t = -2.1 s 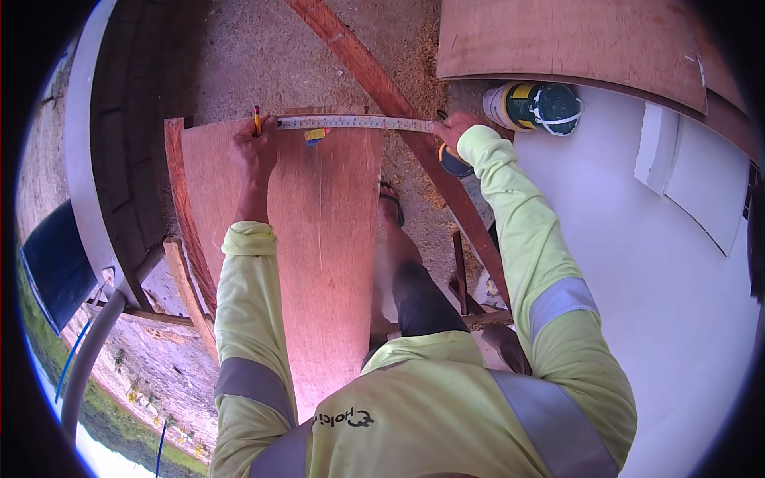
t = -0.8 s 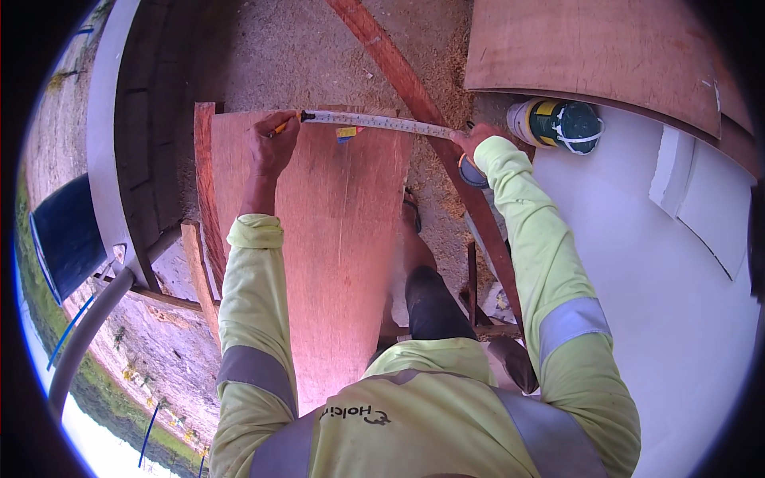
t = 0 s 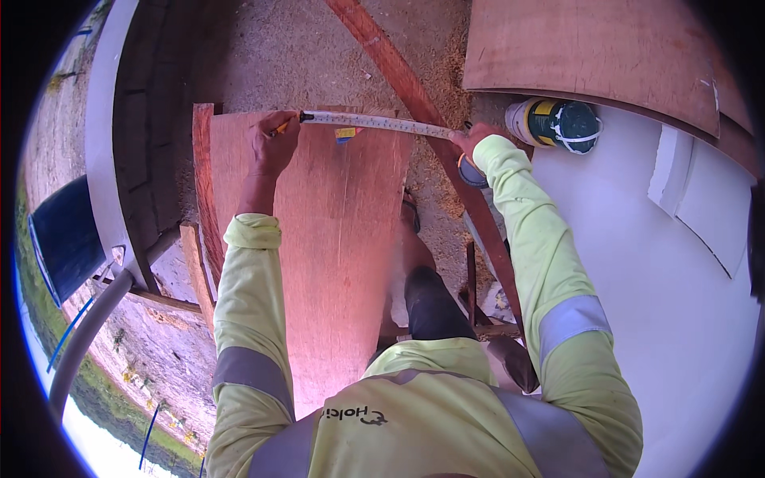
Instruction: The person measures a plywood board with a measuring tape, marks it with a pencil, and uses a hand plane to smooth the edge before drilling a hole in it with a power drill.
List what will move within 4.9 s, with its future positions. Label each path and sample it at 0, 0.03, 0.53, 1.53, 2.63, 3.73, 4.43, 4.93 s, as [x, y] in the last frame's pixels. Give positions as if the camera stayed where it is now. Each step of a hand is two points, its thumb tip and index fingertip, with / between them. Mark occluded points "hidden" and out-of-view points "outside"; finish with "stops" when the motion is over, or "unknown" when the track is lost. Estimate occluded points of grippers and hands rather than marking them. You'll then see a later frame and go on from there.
orange pencil: [282, 128] [283, 127] [298, 119] [307, 122] [303, 124] [331, 126] stops
left hand: [295, 118]/[294, 116] [294, 118]/[293, 115] [314, 109]/[317, 103] [322, 117]/[323, 112] [320, 119]/[321, 116] [346, 120]/[349, 118] stops

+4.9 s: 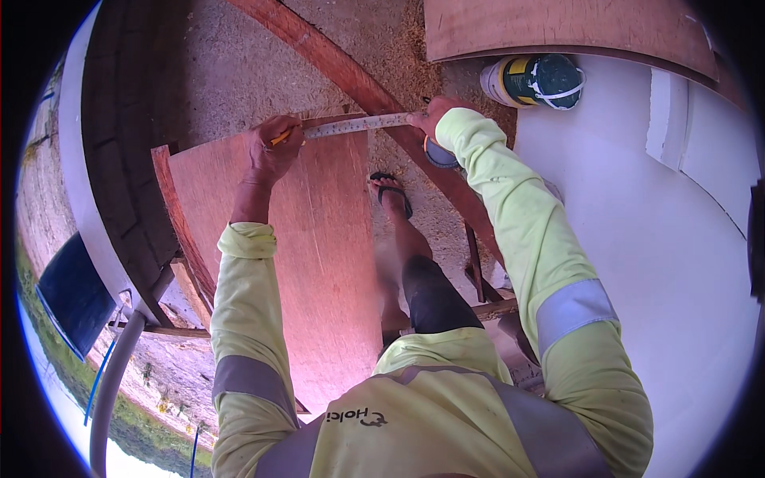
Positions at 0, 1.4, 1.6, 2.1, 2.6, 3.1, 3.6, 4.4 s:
black and orange tape measure: [439, 151] [438, 151] [439, 150] [444, 162] [441, 166] [461, 196] [420, 358] [355, 329]
orange pencil: [282, 137] [309, 131] [310, 129] [310, 130] [310, 129] [255, 285] [310, 416] [452, 402]
left hand: [297, 129]/[298, 125] [325, 122]/[327, 119] [325, 122]/[327, 118] [325, 123]/[327, 119] [327, 121]/[327, 119] [240, 263]/[262, 260] [316, 406]/[327, 401] [446, 404]/[457, 395]
right hand: [414, 116]/[437, 123] [414, 115]/[434, 122] [414, 116]/[436, 122] [418, 126]/[436, 128] [418, 130]/[436, 134] [426, 178]/[438, 179] [389, 366]/[375, 345] [322, 335]/[350, 338]

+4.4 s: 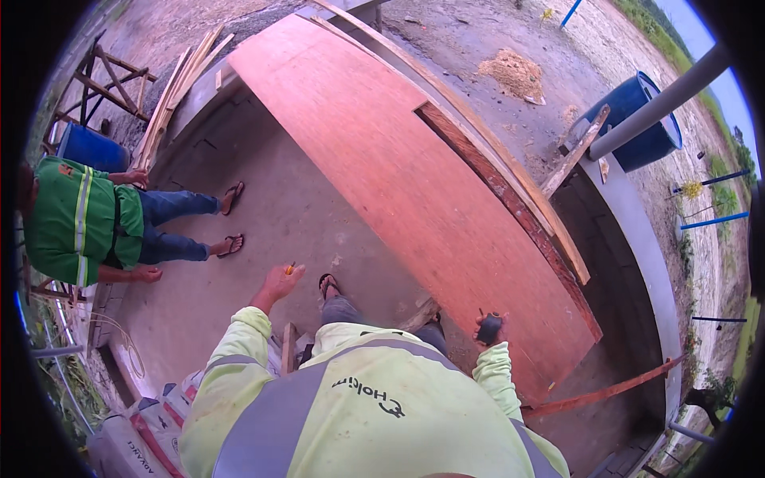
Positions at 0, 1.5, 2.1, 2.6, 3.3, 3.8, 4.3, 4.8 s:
black and orange tape measure: [489, 329] [243, 189] [133, 477] hidden hidden hidden hidden hidden
orange pencil: [289, 269] [192, 249] outside hidden outside hidden hidden hidden
black chalk line reel: hidden hidden hidden hidden hidden hidden [305, 456] [402, 275]
left hand: [301, 267]/[291, 279] [196, 238]/[204, 247] [133, 468]/outside unknown
right hand: [510, 314]/[485, 317] [227, 179]/[237, 185] [117, 343]/[118, 352] [109, 449]/[100, 451] unknown

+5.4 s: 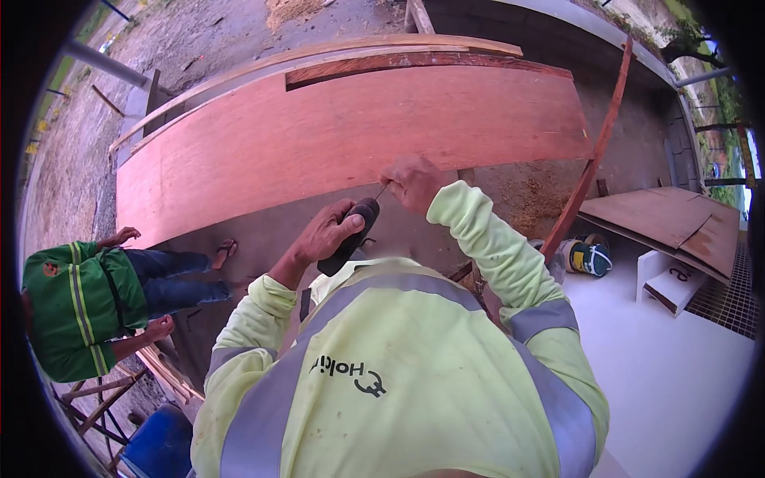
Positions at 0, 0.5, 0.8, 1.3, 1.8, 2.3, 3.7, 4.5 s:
black chalk line reel: [349, 235] [267, 377] [317, 422] [336, 420] [274, 343] [328, 185] [375, 119] [345, 114]
left hand: [362, 221]/[363, 221] [262, 360]/[265, 365] [305, 406]/[312, 416] [322, 406]/[333, 415] [251, 332]/[267, 329] [293, 173]/[317, 164] [355, 93]/[377, 102] [326, 98]/[343, 100]
right hand: [388, 184]/[382, 180] [231, 59]/[221, 60] [144, 136]/[140, 131] [125, 178]/[123, 178] [207, 196]/[218, 183] [437, 195]/[443, 196] [549, 206]/[550, 211] [557, 231]/[559, 237]

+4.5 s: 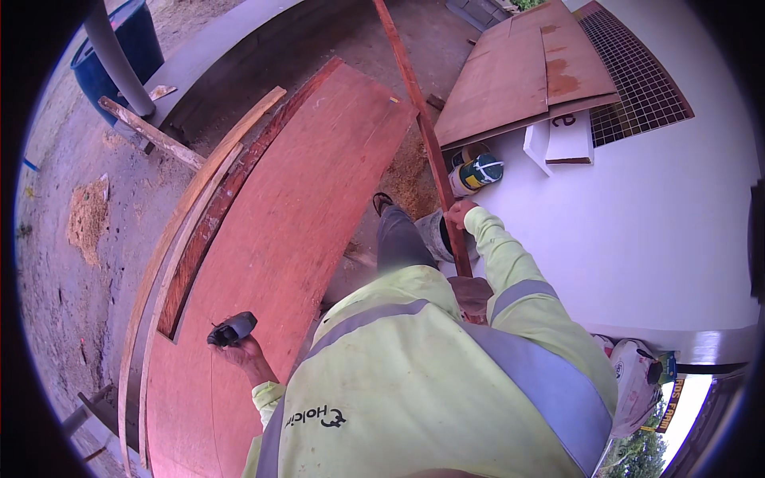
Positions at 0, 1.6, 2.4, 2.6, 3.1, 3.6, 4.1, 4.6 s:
black chalk line reel: [232, 330] [349, 181] [359, 214] [355, 222] [364, 210] [391, 144] [397, 151] [416, 148]
long reddish plywood board: [269, 245] [264, 266] [267, 288] [260, 306] [273, 286] [287, 271] stops
left hand: [210, 339]/[217, 322] [329, 201]/[329, 192] [334, 228]/[339, 219] [331, 239]/[338, 227] [346, 226]/[349, 215] [371, 153]/[375, 149] [380, 153]/[379, 153] [398, 145]/[390, 148]
right hand: [448, 217]/[453, 216] [388, 118]/[389, 101] [383, 105]/[389, 109] [379, 116]/[385, 123] [362, 144]/[360, 135] [383, 129]/[374, 129] [367, 161]/[362, 165] [346, 181]/[344, 182]

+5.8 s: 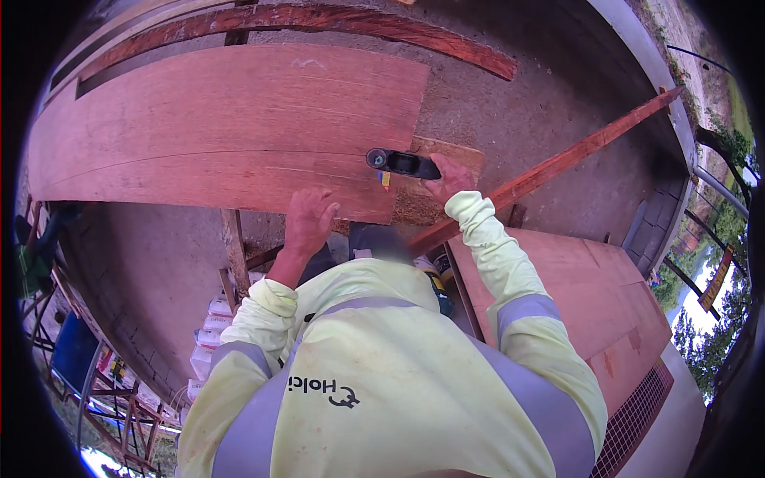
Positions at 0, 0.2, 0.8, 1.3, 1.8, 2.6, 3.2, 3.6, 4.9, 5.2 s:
black chalk line reel: [403, 164] [402, 163] [463, 170] stops
left hand: [343, 205]/[336, 191] [338, 165]/[338, 148] [304, 155]/[306, 155] [327, 179]/[330, 176] [335, 210]/[336, 203] [300, 271]/[297, 250] [300, 270]/[298, 249] [295, 266]/[293, 246] [139, 183]/[139, 189] [112, 208]/[116, 214]
right hand: [426, 181]/[432, 156] [426, 181]/[434, 156] [480, 193]/[489, 171] [407, 198]/[409, 166] [388, 207]/[388, 206] [403, 208]/[402, 208] [401, 205]/[402, 205] [401, 204]/[402, 205] [436, 202]/[441, 206] [430, 198]/[440, 206]

